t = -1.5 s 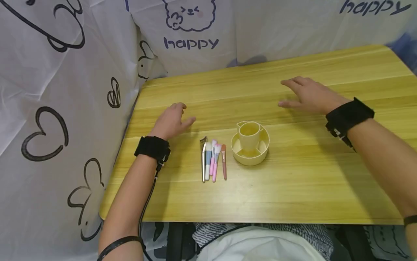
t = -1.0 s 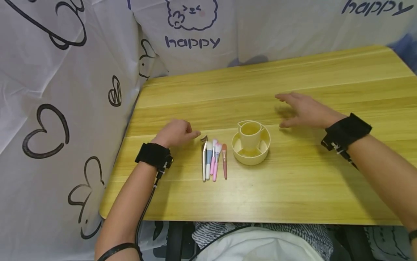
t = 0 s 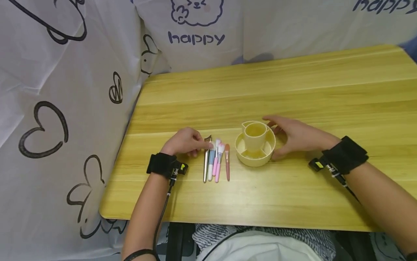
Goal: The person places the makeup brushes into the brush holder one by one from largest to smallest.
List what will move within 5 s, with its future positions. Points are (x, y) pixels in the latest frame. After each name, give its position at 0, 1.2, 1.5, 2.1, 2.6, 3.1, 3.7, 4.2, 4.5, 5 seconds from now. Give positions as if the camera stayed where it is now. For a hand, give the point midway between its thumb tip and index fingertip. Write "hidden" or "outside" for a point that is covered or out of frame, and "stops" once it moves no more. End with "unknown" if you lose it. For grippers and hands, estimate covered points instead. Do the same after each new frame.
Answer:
metallic flat-headed makeup brush: (207, 159) (204, 156) (204, 157) (203, 156) (203, 156) (203, 155) (203, 154) (201, 152) (201, 146) (205, 140)
left hand: (205, 147) (208, 149) (208, 149) (208, 148) (208, 147) (208, 147) (207, 146) (205, 141) (203, 136) (204, 130)
right hand: (262, 136) (256, 141) (255, 143) (257, 142) stops

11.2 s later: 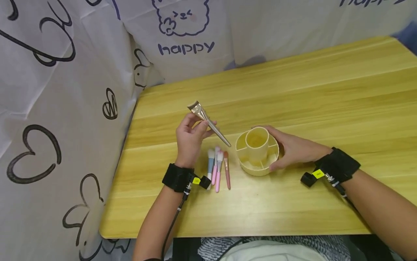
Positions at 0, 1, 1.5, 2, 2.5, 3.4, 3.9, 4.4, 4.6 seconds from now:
metallic flat-headed makeup brush: (210, 124) (208, 126) (210, 126) (211, 126) (226, 138) (242, 155) stops
left hand: (207, 118) (204, 121) (206, 122) (209, 122) (225, 133) (231, 141) (225, 135) stops

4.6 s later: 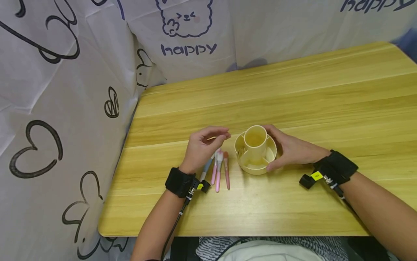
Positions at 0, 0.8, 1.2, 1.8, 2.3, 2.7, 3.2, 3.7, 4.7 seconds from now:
left hand: (224, 134) (223, 134) (224, 134) (224, 135) (224, 135) (224, 135) (224, 135) (223, 137) (214, 155)

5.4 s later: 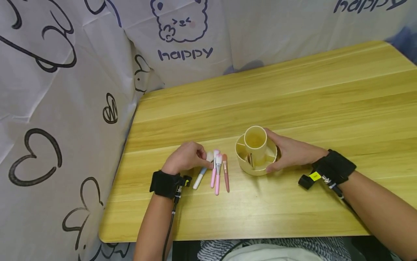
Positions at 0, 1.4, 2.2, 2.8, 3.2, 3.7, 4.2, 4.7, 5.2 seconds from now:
blue and white makeup brush: (203, 170) (205, 148) (215, 136) (221, 134) stops
left hand: (208, 164) (207, 144) (214, 134) (220, 132) stops

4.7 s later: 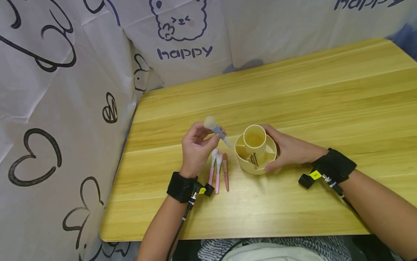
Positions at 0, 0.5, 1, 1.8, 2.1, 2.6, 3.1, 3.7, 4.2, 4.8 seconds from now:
blue and white makeup brush: (220, 132) (221, 132) (222, 132) (229, 134) (231, 136) (239, 147) stops
left hand: (216, 130) (218, 130) (219, 131) (225, 134) (228, 135) (233, 143) (225, 140) (219, 138) (215, 142) (214, 158)

